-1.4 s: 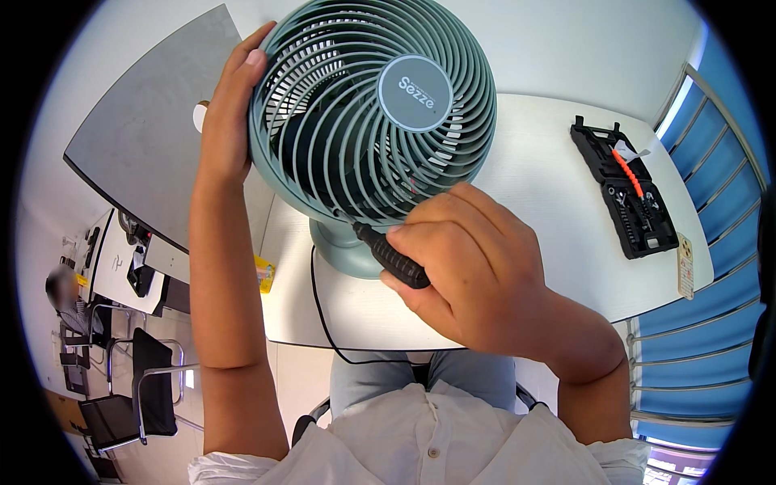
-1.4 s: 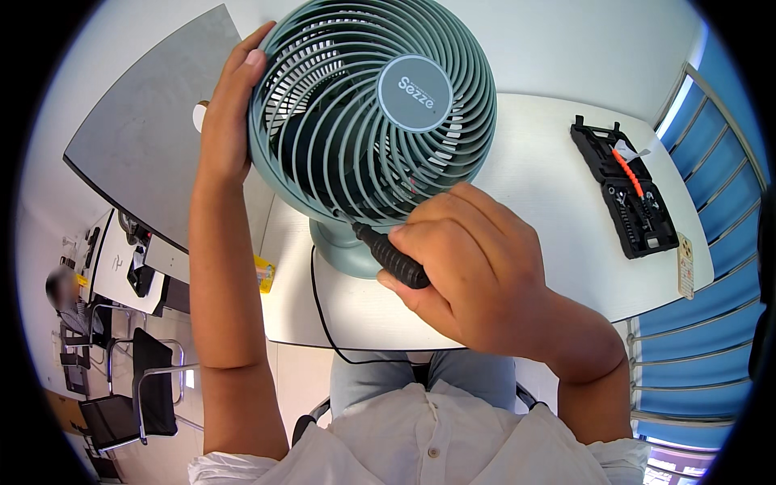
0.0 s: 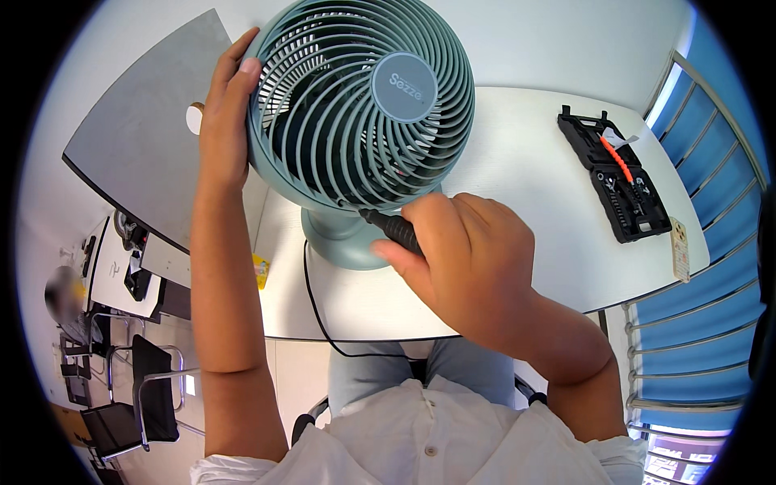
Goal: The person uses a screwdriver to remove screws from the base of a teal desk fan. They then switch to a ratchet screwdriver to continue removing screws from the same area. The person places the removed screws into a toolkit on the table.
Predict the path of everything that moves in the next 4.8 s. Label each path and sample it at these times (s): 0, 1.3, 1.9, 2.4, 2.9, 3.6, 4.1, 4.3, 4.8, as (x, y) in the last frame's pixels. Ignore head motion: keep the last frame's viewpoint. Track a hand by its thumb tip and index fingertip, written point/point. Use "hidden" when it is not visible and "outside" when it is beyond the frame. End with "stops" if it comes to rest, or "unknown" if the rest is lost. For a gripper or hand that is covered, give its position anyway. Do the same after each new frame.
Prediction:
black-handled screwdriver: (388, 226) (381, 220) (388, 229) (371, 212) (369, 211) (384, 217) (377, 216) (377, 217) (387, 217)
right hand: (386, 249)/(425, 241) (395, 263)/(390, 232) (391, 257)/(416, 226) (388, 245)/(394, 230) (400, 240)/(396, 217) (384, 236)/(403, 203) (398, 242)/(414, 229) (396, 246)/(422, 229) (396, 251)/(420, 220)

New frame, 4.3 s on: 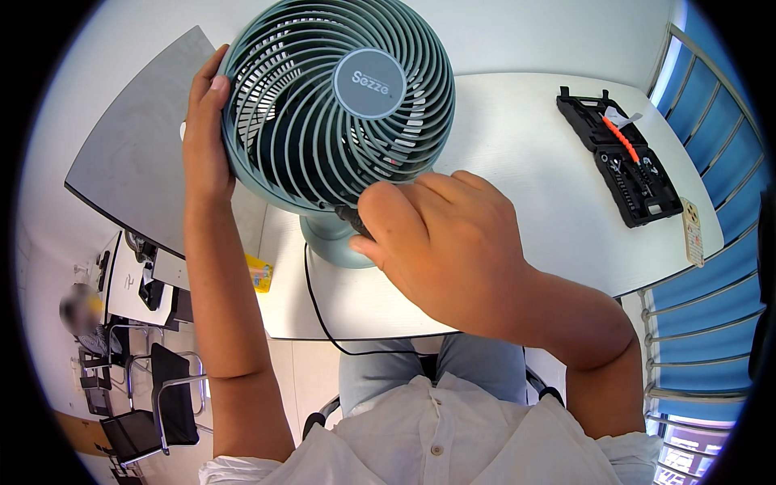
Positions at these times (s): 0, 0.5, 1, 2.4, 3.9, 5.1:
teal desk fan: (339, 119) (340, 115) (340, 116) (330, 120) (363, 110) (354, 116)
black-handled screwdriver: (349, 217) (361, 215) (369, 218) (423, 209) (515, 170) (499, 164)
left hand: (217, 74)/(234, 51) (222, 78)/(232, 52) (222, 80)/(230, 53) (217, 113)/(218, 85) (311, 170)/(308, 150) (297, 170)/(301, 148)
right hand: (373, 244)/(392, 226) (375, 249)/(392, 217) (375, 246)/(403, 219) (426, 226)/(469, 222) (518, 161)/(512, 156) (506, 160)/(497, 149)

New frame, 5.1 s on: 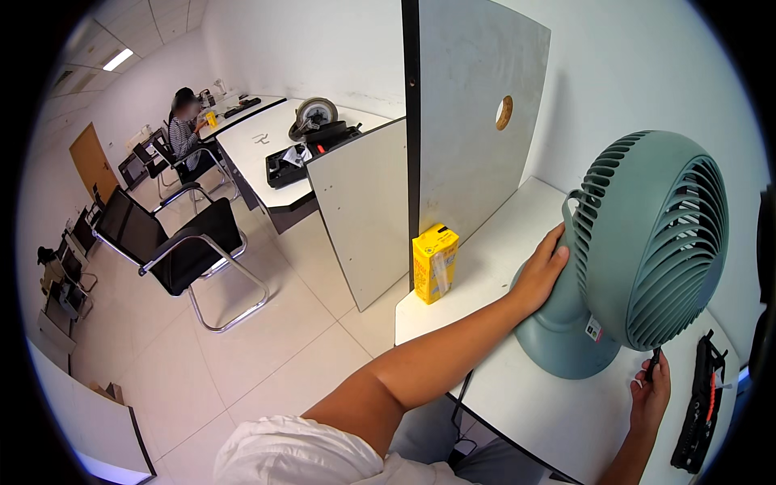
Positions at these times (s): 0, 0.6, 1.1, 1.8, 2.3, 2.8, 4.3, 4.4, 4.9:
black-handled screwdriver: (654, 361) (658, 365) (658, 366) (657, 367) (657, 367) (660, 369) (408, 333) (399, 339) (370, 371)
left hand: (565, 246)/(566, 226) (564, 246)/(564, 225) (564, 242)/(566, 224) (565, 242)/(566, 225) (566, 244)/(566, 224) (563, 242)/(565, 225) (526, 253)/(531, 236) stops
right hand: (661, 363)/(658, 349) (663, 367)/(662, 355) (664, 367)/(662, 356) (664, 367)/(660, 358) (664, 367)/(660, 358) (666, 370)/(663, 358) (433, 350)/(434, 338) (428, 354)/(429, 342) (401, 394)/(407, 383)

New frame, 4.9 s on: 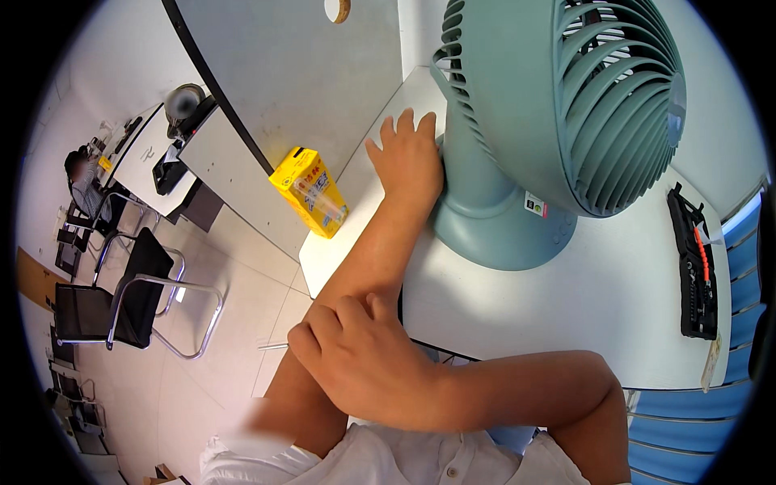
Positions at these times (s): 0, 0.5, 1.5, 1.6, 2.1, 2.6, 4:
black-handled screwdriver: (281, 346) (323, 286) (338, 277) (337, 284) (333, 286) (336, 268) (338, 276)
right hand: (328, 357)/(326, 343) (347, 292)/(346, 284) (365, 286)/(362, 275) (363, 284)/(360, 273) (358, 287)/(357, 276) (363, 271)/(361, 260) (367, 280)/(358, 266)

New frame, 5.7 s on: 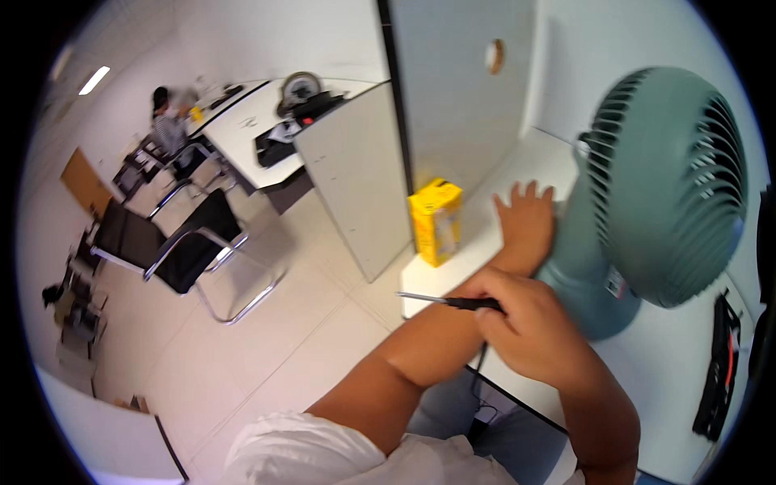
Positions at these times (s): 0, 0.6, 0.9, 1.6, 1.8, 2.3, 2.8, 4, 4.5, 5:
black-handled screwdriver: (458, 302) (700, 348) (745, 313) (691, 299) (673, 295) (689, 285) (669, 304) (670, 320) stops
left hand: (544, 212)/(546, 190) (537, 209)/(542, 188) (536, 207)/(542, 190) (519, 201)/(522, 190) (505, 195)/(508, 181) (509, 193)/(513, 182) (531, 196)/(533, 187) (527, 178)/(514, 146) (529, 177)/(520, 142) (527, 169)/(519, 142)
right hand: (484, 311)/(473, 298) (652, 344)/(661, 316) (729, 315)/(733, 302) (675, 292)/(674, 283) (657, 283)/(656, 274) (667, 284)/(669, 281) (662, 314)/(662, 310) (727, 369)/(729, 367) unknown

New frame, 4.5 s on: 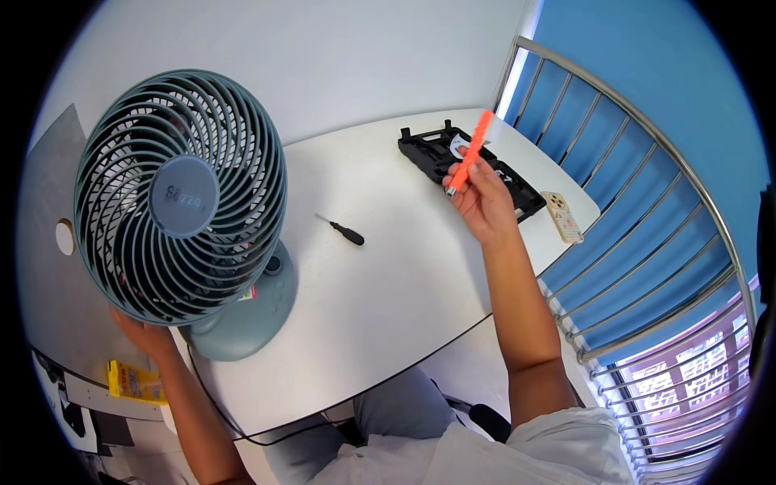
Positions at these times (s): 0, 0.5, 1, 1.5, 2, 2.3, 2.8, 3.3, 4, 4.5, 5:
orange flexible extension shaft: (470, 153) (424, 204) (418, 213) (425, 243) (483, 186) (479, 188) (504, 174) (457, 174) (451, 194) (317, 303) (331, 274)
small metal socket bit: hidden hidden hidden hidden hidden hidden hidden hidden (405, 231) (307, 322) (296, 318)
left hand: (138, 293)/(117, 277) (136, 287)/(119, 274) (136, 287)/(118, 273) (133, 288)/(115, 277) (131, 296)/(109, 286) (128, 296)/(110, 288) (128, 300)/(111, 290) (130, 299)/(111, 290) (191, 396)/(164, 387) (295, 320)/(300, 330) (287, 324)/(289, 323)
right hand: (472, 164)/(461, 154) (438, 204)/(417, 196) (442, 206)/(413, 198) (408, 246)/(399, 234) (486, 209)/(492, 198) (484, 219)/(492, 203) (489, 199)/(496, 196) (469, 198)/(471, 187) (413, 240)/(400, 228) (308, 324)/(307, 316) (344, 250)/(332, 278)

